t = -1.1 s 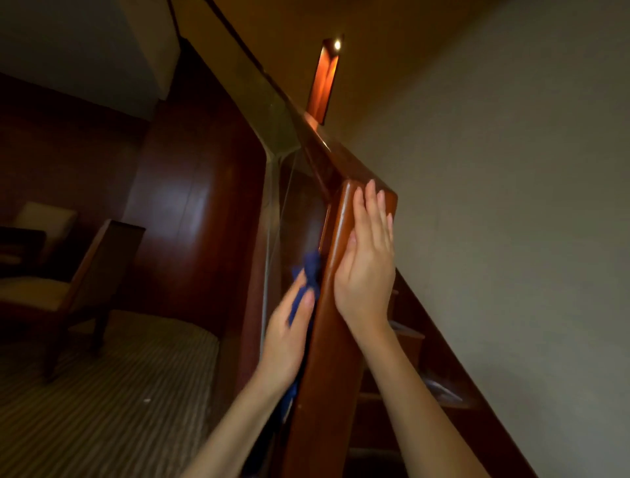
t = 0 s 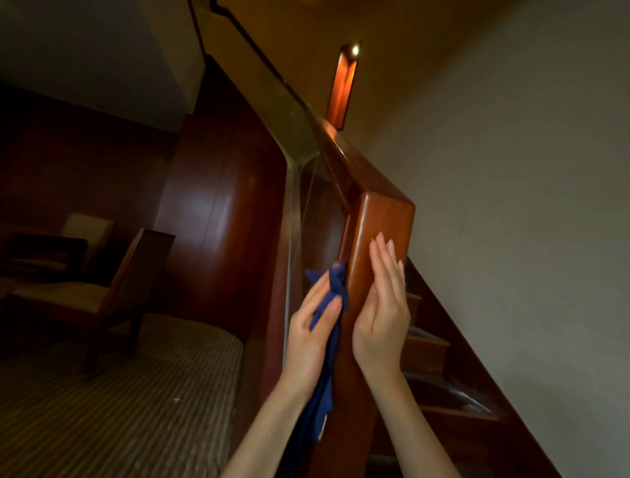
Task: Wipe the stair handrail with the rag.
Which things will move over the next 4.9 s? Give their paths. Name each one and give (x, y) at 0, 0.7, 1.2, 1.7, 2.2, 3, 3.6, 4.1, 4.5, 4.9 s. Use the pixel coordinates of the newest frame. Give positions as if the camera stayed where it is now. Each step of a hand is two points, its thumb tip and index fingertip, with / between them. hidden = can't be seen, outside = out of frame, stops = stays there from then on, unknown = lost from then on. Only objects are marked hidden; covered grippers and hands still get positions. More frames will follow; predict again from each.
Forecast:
blue rag: (327, 320) outside outside outside outside outside outside outside outside (346, 365)
left hand: (347, 295)/(341, 268) outside/(296, 469) outside outside outside outside outside outside outside/(294, 439) (334, 353)/(315, 321)
right hand: (376, 280)/(376, 242) (337, 438)/(336, 395) outside/(331, 454) outside outside outside outside outside (344, 474)/(365, 437) (372, 338)/(390, 316)

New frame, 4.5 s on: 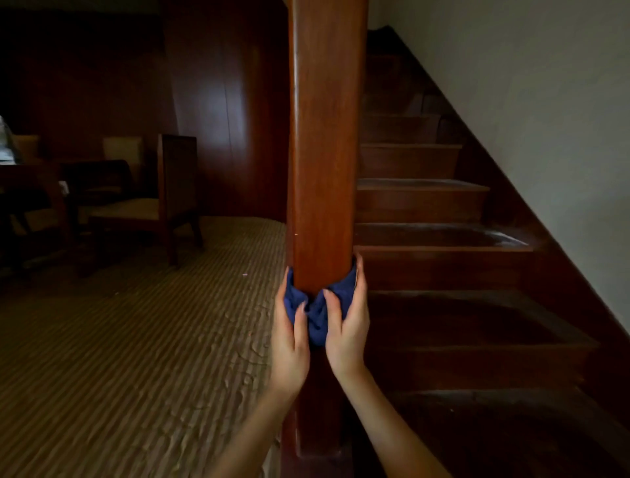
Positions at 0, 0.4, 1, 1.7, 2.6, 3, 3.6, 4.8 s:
blue rag: (318, 309) (318, 195) (321, 165) (322, 215) (324, 174) (326, 40) outside outside
left hand: (306, 297)/(291, 268) (301, 184)/(285, 160) (303, 151)/(291, 130) (306, 201)/(301, 193) (307, 159)/(292, 153) (303, 20)/(288, 27) outside outside
right hand: (330, 285)/(356, 261) (334, 159)/(366, 138) (336, 131)/(363, 114) (353, 185)/(345, 184) (370, 137)/(351, 165) outside/(365, 76) outside outside

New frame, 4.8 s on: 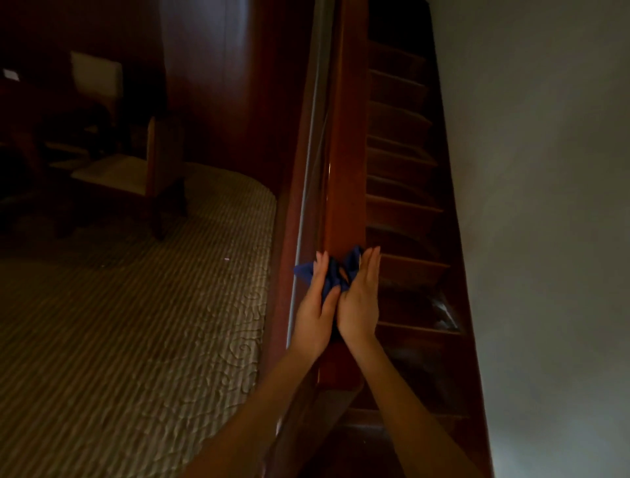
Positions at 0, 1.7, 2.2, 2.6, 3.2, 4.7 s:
blue rag: (337, 274) (402, 337) (421, 343) (379, 322) (360, 319) (342, 306)
left hand: (337, 289)/(325, 255) (401, 260)/(400, 243) (355, 303)/(354, 279) (341, 308)/(339, 275) (336, 308)/(336, 275) (334, 335)/(313, 309)
right hand: (338, 269)/(375, 246) (388, 337)/(386, 316) (433, 298)/(408, 292) (363, 338)/(378, 303) (365, 314)/(375, 306) (342, 310)/(339, 280)

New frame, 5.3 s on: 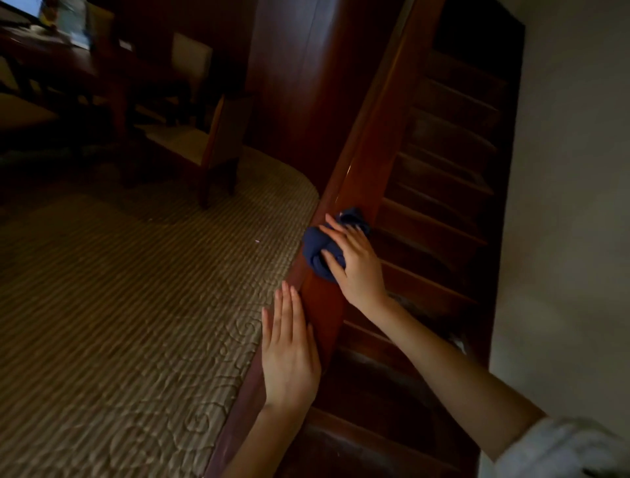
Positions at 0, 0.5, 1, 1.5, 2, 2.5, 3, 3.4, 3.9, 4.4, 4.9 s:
blue rag: (330, 246) (308, 265) (297, 288) (303, 275) (306, 269) (323, 256) (331, 239) (344, 209) (344, 212) (335, 208) (360, 195)
left hand: (304, 322)/(290, 290) (298, 321)/(272, 293) (296, 343)/(252, 358) (300, 337)/(258, 345) (307, 336)/(275, 330) (306, 336)/(265, 332) (318, 293)/(284, 292) (323, 273)/(306, 274) (324, 277)/(308, 276) (321, 277)/(306, 277) (338, 235)/(330, 242)
right hand: (324, 247)/(323, 225) (296, 272)/(299, 254) (275, 281)/(266, 274) (279, 272)/(295, 268) (275, 267)/(281, 267) (283, 260)/(291, 264) (314, 250)/(320, 253) (315, 199)/(314, 206) (308, 202)/(309, 208) (338, 228)/(332, 230) (360, 208)/(345, 196)

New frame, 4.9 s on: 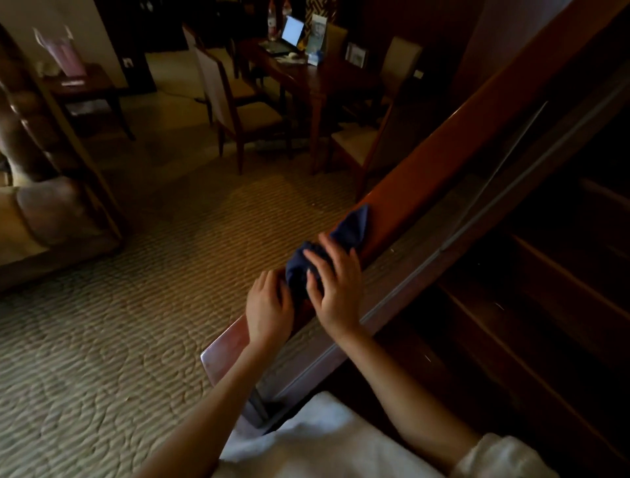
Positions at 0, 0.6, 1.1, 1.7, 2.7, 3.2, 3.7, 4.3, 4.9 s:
blue rag: (325, 251) (412, 187) (393, 210) (313, 249) (381, 179) (351, 218) (381, 195) (449, 153) (443, 157)
left hand: (283, 283)/(287, 286) (293, 287)/(296, 258) (295, 286)/(297, 258) (294, 286)/(298, 268) (292, 285)/(298, 256) (294, 286)/(300, 257) (301, 285)/(305, 251) (380, 188)/(374, 177) (382, 188)/(375, 181)
right hand: (310, 266)/(310, 248) (403, 184)/(451, 191) (380, 215)/(425, 217) (310, 262)/(320, 246) (371, 163)/(401, 177) (343, 222)/(357, 213) (369, 202)/(382, 177) (445, 148)/(484, 144) (429, 158)/(478, 153)

